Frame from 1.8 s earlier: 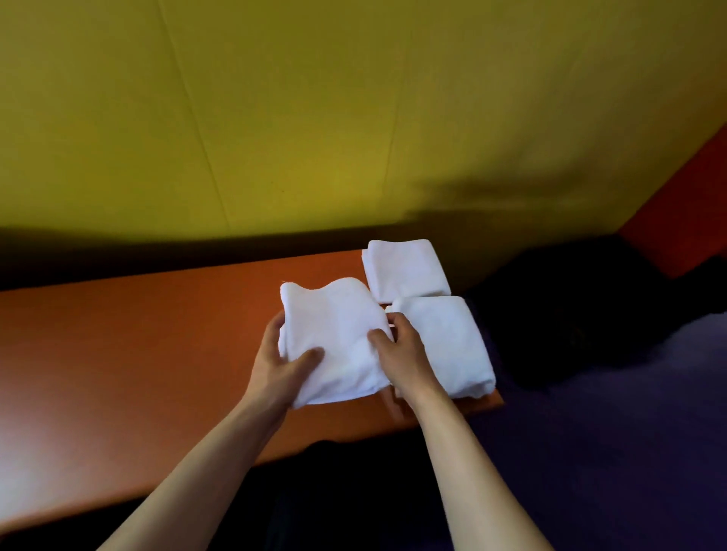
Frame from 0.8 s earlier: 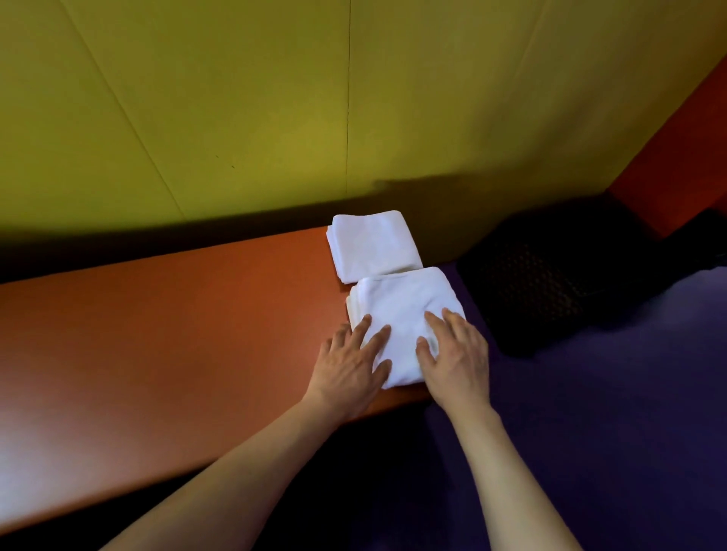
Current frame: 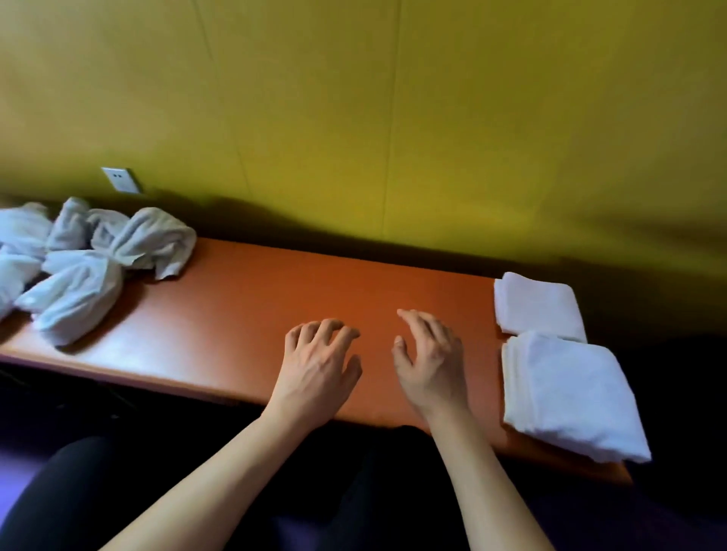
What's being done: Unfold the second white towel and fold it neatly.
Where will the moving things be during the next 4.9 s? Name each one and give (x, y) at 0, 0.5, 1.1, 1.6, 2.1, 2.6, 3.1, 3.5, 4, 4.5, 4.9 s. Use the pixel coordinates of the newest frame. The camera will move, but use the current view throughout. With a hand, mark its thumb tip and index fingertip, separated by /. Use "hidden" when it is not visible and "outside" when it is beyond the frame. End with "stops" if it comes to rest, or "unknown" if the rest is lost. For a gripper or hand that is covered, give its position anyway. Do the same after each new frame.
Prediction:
white towel: (75, 293) (75, 293) (75, 293) (95, 306) (145, 337) (210, 331) (275, 336) (276, 333) (254, 343) (289, 332) (309, 340)
left hand: (354, 358)/(352, 338) (180, 355)/(181, 340) (97, 327)/(85, 298) (88, 353)/(103, 338) (140, 378)/(145, 355) (119, 323)/(128, 315) (103, 302)/(124, 294) (39, 276)/(66, 257) outside (126, 224)/(140, 221) (189, 244)/(189, 238)
right hand: (402, 340)/(402, 313) (226, 330)/(223, 310) (140, 313)/(136, 299) (151, 331)/(142, 310) (191, 340)/(193, 335) (251, 283)/(258, 285) (394, 310)/(400, 304) (474, 313)/(475, 312) (498, 275)/(509, 263) (436, 250)/(442, 249) (430, 267)/(434, 267)

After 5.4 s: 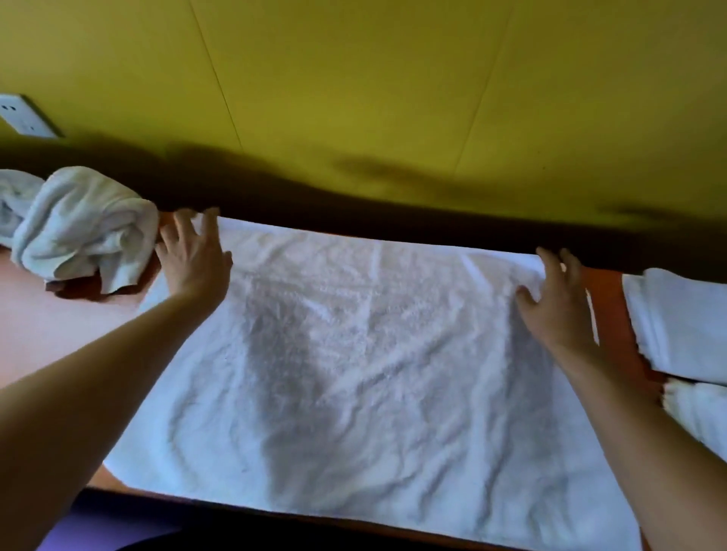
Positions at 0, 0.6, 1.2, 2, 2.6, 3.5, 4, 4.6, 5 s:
white towel: (369, 369) (352, 365) (359, 362) (422, 394) (341, 425) (274, 402) (295, 386) (310, 450) outside
left hand: (227, 257)/(211, 217) (323, 347)/(310, 314) outside/(602, 528) outside (340, 519)/outside (122, 466)/(125, 499) (170, 433)/(153, 428) (146, 526)/(146, 527) outside
right hand: (520, 291)/(539, 256) (542, 308)/(546, 285) (573, 310)/(570, 295) (671, 273)/(683, 283) (452, 207)/(454, 201) (235, 245)/(244, 228) (398, 458)/(425, 463) (471, 516)/(473, 514) outside

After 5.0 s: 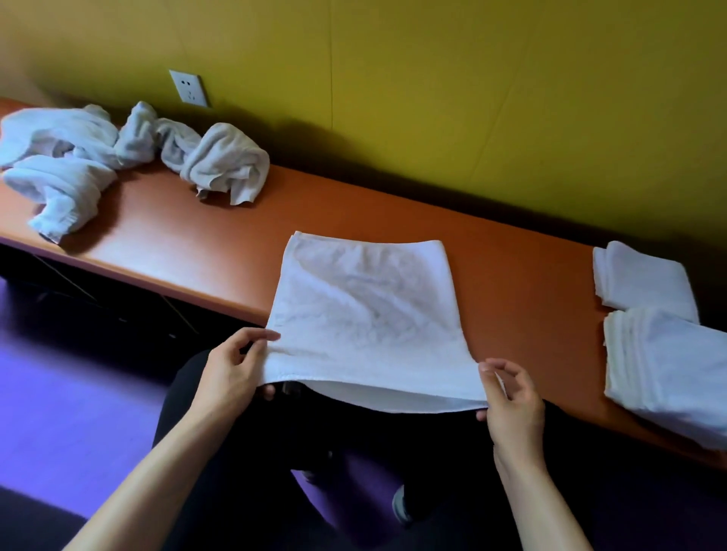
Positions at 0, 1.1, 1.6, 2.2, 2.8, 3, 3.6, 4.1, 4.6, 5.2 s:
white towel: (369, 324) (372, 275) (364, 279) (392, 287) (398, 285) (396, 285) (393, 300) (389, 298) (385, 296) (404, 310)
left hand: (262, 339)/(277, 336) (284, 225)/(280, 255) (334, 262)/(330, 249) (366, 277)/(384, 257) (395, 350)/(383, 329) (366, 368)/(376, 341) (353, 328)/(348, 323) (353, 270)/(331, 256) (342, 291)/(327, 273) (354, 303)/(347, 286)
right hand: (484, 366)/(488, 366) (463, 242)/(464, 260) (412, 253)/(408, 239) (418, 300)/(426, 278) (414, 320)/(429, 298) (414, 321)/(429, 296) (434, 379)/(426, 359) (427, 286)/(431, 288) (425, 275)/(434, 286) (438, 315)/(436, 321)

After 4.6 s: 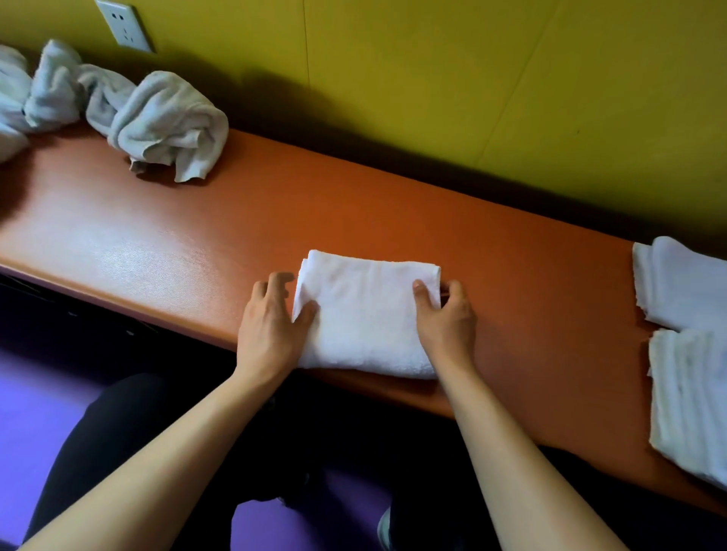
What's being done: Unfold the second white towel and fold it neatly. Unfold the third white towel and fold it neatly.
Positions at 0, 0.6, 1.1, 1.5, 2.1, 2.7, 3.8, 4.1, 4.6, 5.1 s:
white towel: (367, 315) (386, 332) (556, 335) (720, 304) (722, 286) (704, 282) stops
left hand: (311, 303)/(292, 278) (326, 322)/(318, 297) (494, 319)/(501, 276) (648, 284)/(689, 256) (683, 290)/(683, 271) (664, 307)/(666, 282) (231, 256)/(231, 233) (180, 217)/(180, 194) (164, 155)/(130, 117) (143, 164)/(151, 159)
right hand: (422, 282)/(433, 296) (437, 336)/(435, 342) (631, 336)/(619, 342) outside outside outside (296, 239)/(292, 211) (250, 216)/(248, 191) (257, 221)/(260, 194) (262, 231)/(263, 200)

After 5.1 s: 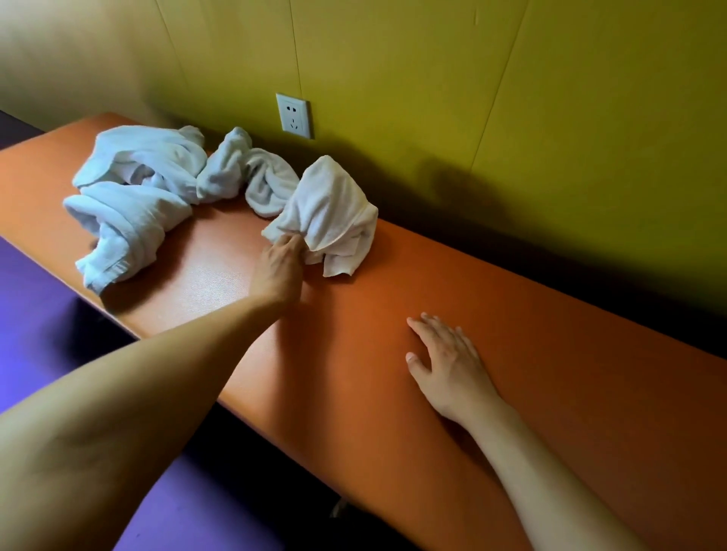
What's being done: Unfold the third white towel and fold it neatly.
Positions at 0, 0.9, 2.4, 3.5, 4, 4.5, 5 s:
white towel: (327, 216) (482, 403) (573, 418) (507, 421) (482, 441) (467, 426) (467, 409)
left hand: (293, 251)/(300, 246) (491, 468)/(491, 459) (218, 372)/(220, 318) (360, 252)/(372, 240) (418, 247)/(423, 236) (454, 308)/(439, 289) (464, 331)/(451, 292)
right hand: (409, 349)/(413, 309) (619, 476)/(610, 463) unknown

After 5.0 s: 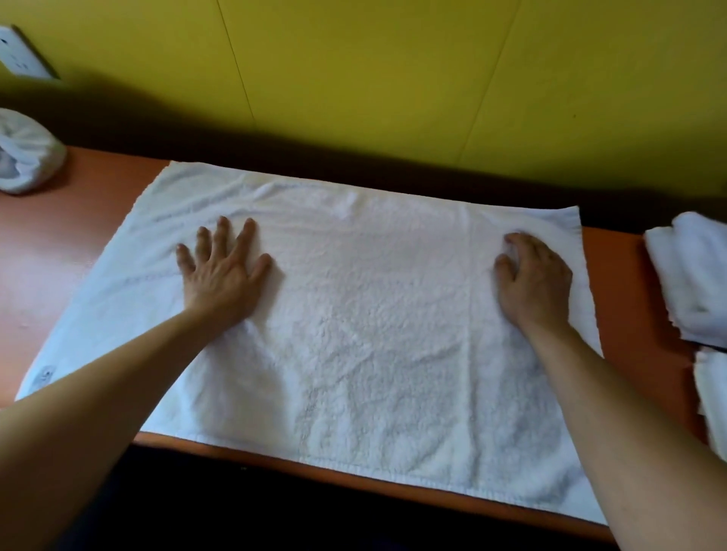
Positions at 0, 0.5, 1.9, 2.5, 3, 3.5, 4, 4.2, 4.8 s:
white towel: (341, 324) (330, 319) (425, 361) (342, 373) (285, 369) (287, 359) (303, 353) (301, 362) (300, 502)
left hand: (264, 256)/(246, 221) (425, 415)/(425, 369) outside (339, 456)/(352, 483) (108, 395)/(127, 408) (130, 405)/(125, 423) (137, 412)/(128, 426) (133, 415)/(120, 420) outside
right hand: (504, 258)/(511, 238) (574, 349)/(592, 320) outside/(725, 251) (465, 131)/(462, 132) (272, 134)/(268, 139) (312, 271)/(318, 251) (404, 479)/(439, 483) (447, 477)/(455, 474) outside

